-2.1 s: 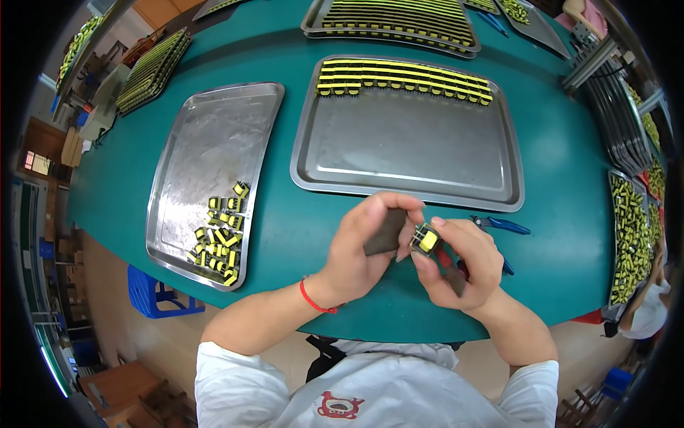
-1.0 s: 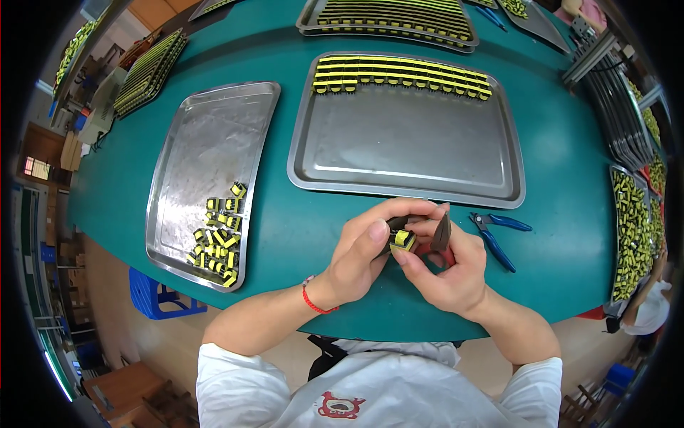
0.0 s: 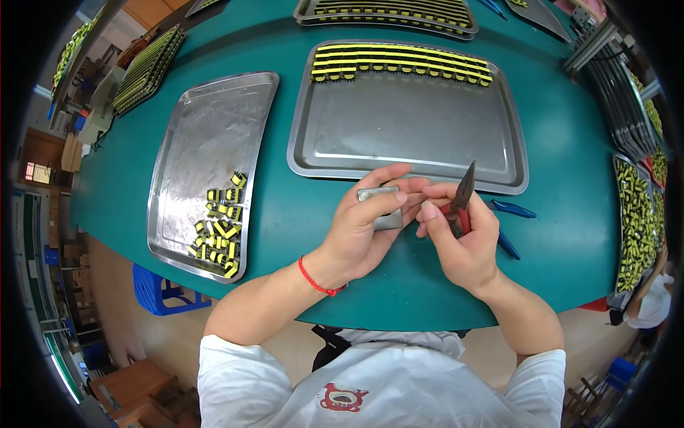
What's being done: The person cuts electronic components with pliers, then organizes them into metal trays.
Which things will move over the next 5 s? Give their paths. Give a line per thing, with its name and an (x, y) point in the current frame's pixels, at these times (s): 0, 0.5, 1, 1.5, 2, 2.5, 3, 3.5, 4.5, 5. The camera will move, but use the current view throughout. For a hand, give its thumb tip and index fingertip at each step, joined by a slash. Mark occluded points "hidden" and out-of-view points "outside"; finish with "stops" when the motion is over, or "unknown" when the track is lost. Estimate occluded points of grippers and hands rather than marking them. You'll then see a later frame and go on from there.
red-handled needle-nose pliers: (461, 205) (459, 207) (472, 213) (455, 228) (439, 224) (443, 239) (449, 262) (463, 255) (371, 65) (374, 64)
flat gray metal block: (381, 208) (378, 205) (375, 229) (378, 235) (401, 232) (393, 224) (384, 217) (376, 209) hidden hidden
small yellow and black transformer: hidden hidden (384, 230) (383, 232) (392, 231) (400, 231) (417, 229) (434, 222) hidden hidden
left hand: (402, 191)/(407, 166) (399, 192)/(398, 166) (407, 216)/(417, 189) (410, 218)/(418, 183) (418, 237)/(429, 173) (410, 239)/(424, 186) (356, 161)/(381, 172) (410, 201)/(416, 206) (425, 213)/(421, 207) (412, 182)/(407, 179)
right hand: (427, 212)/(428, 188) (427, 212)/(427, 186) (439, 213)/(443, 200) (408, 253)/(407, 218) (407, 238)/(403, 212) (399, 253)/(405, 228) (408, 247)/(427, 221) (421, 232)/(446, 217) (373, 80)/(385, 71) (371, 78)/(380, 71)

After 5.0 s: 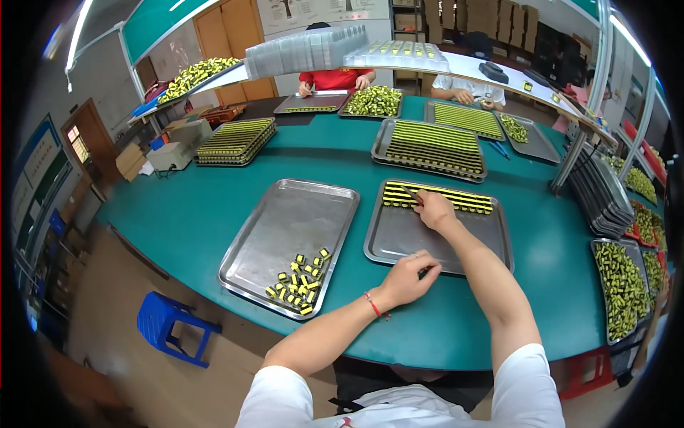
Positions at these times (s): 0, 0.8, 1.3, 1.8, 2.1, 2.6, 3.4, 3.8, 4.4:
red-handled needle-nose pliers: (419, 199) (440, 308) (443, 303) (450, 295) (452, 292) (455, 289) (450, 299) (453, 299) (449, 305)
flat gray metal block: hidden hidden hidden hidden hidden hidden (416, 268) (421, 277) (425, 283)
left hand: (439, 270)/(436, 269) (308, 283)/(301, 250) (301, 261)/(303, 243) (319, 252)/(325, 240) (315, 259)/(308, 247) (310, 218)/(302, 216) (437, 274)/(442, 254) (442, 279)/(440, 256) (428, 266)/(451, 277)
right hand: (416, 208)/(422, 204) (426, 312)/(428, 309) (427, 307)/(429, 306) (432, 302)/(432, 301) (435, 299)/(434, 298) (451, 300)/(441, 290) (454, 325)/(436, 307) (455, 326)/(435, 309) (462, 334)/(434, 320)

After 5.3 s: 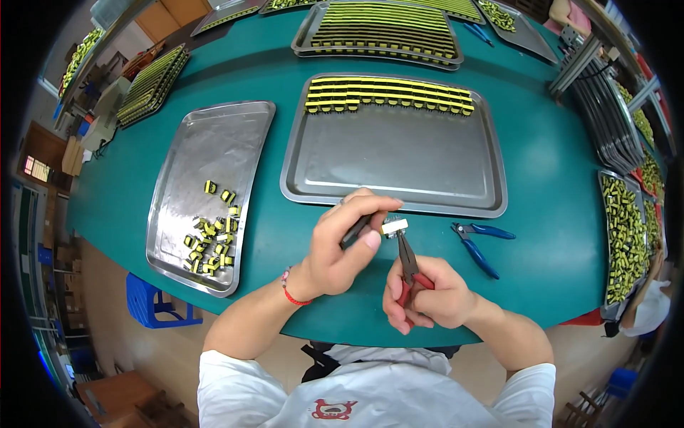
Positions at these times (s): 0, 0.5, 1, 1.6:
flat gray metal block: (356, 230) (361, 252) (366, 245) (356, 244)
right hand: (418, 308)/(394, 292) (411, 306)/(391, 297) (408, 304)/(388, 292) (405, 307)/(379, 293)

